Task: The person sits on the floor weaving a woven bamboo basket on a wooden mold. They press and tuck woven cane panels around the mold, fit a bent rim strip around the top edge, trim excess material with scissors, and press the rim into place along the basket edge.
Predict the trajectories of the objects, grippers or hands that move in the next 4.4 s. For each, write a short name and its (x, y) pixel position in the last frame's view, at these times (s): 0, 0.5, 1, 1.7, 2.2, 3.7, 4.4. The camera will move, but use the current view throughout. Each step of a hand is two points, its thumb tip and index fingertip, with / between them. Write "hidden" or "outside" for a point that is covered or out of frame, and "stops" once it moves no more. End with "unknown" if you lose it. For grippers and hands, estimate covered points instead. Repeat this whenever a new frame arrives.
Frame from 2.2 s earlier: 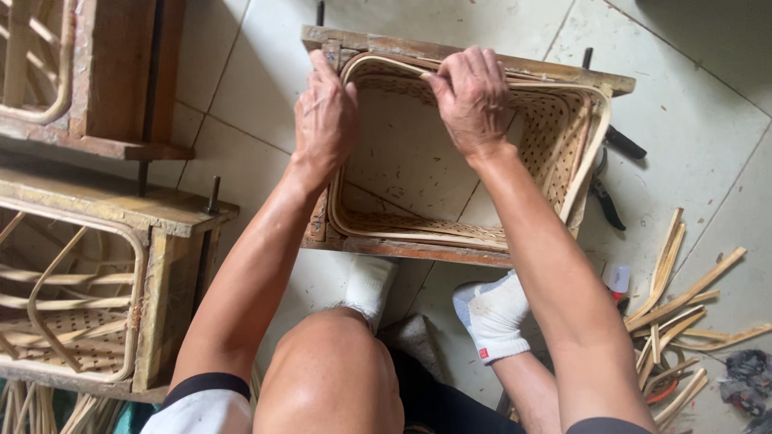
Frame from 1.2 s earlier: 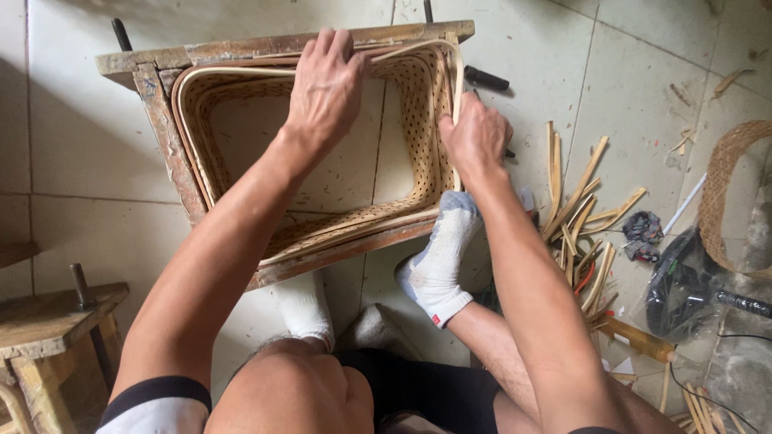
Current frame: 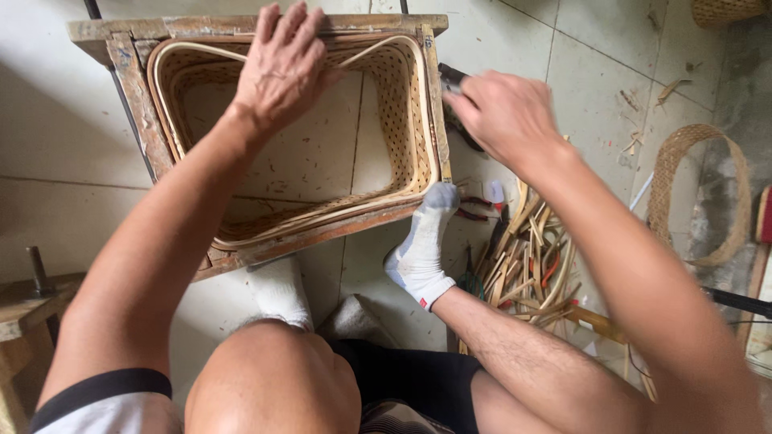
wooden mold with woven basket: (283, 139) (280, 141) (282, 137) (313, 118) (314, 120) (303, 125) (249, 159)
pale bent bamboo rim hoop: (296, 139) (289, 141) (289, 136) (312, 121) (316, 123) (306, 126) (249, 159)
left hand: (351, 66)/(318, 43) (340, 81)/(295, 10) (341, 85)/(291, 11) (341, 78)/(293, 19) (343, 81)/(300, 21) (337, 76)/outside (155, 284)/(146, 283)
right hand: (450, 102)/(474, 115) (418, 223)/(403, 193) (429, 222)/(410, 193) (313, 238)/(315, 228) (322, 242)/(322, 233) (365, 214)/(356, 170) (481, 259)/(480, 256)

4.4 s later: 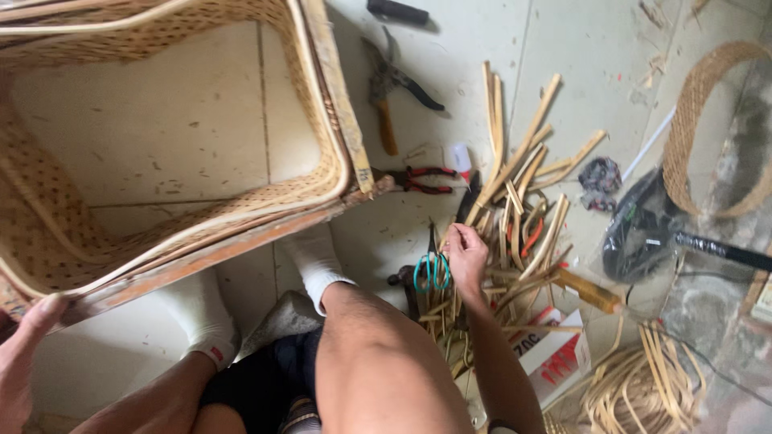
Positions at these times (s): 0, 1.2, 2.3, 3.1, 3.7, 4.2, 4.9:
wooden mold with woven basket: (163, 139) (210, 81) (192, 86) (130, 118) (173, 129) (158, 143) (167, 112)
pale bent bamboo rim hoop: (163, 139) (212, 78) (195, 84) (135, 116) (172, 129) (157, 140) (167, 112)
dark-bladed knife: (467, 203) (219, 237) (101, 302) (134, 339) (465, 197) (424, 226) (405, 225)
left hand: (61, 303)/(60, 297) (119, 244)/(103, 222) (148, 243)/(117, 218) (156, 228)/(87, 179) (275, 237)/(271, 205) (269, 247)/(260, 215) (4, 176)/outside
right hand: (454, 227)/(455, 223) (322, 253)/(286, 212) (240, 282)/(226, 242) (287, 317)/(281, 275) (490, 217)/(501, 188) (434, 241)/(445, 221) (435, 223)/(455, 198)

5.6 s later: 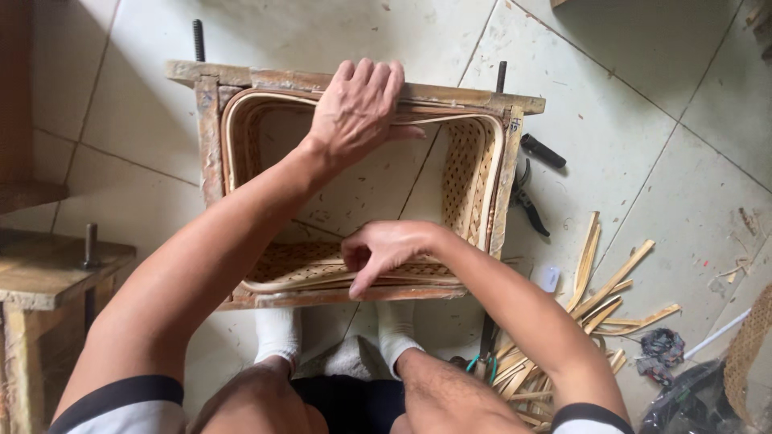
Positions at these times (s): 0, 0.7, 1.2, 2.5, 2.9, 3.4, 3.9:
wooden mold with woven basket: (359, 187) (368, 177) (402, 125) (336, 182) (328, 193) (333, 191) (332, 186)
pale bent bamboo rim hoop: (362, 190) (372, 180) (408, 124) (355, 178) (346, 198) (366, 190) (363, 189)
flat bamboo strip: hidden hidden hidden (428, 145) (322, 126) (339, 113) (333, 137)
left hand: (418, 135)/(387, 62) (421, 132)/(397, 44) (158, 399)/(148, 396) (236, 204)/(181, 182) (225, 204)/(172, 178) (232, 198)/(187, 173) (231, 205)/(188, 180)
right hand: (354, 298)/(356, 272) (371, 261)/(354, 244) (535, 187)/(532, 185) (304, 56)/(292, 65) (244, 124)/(210, 95) (247, 104)/(218, 78) (260, 149)/(222, 126)

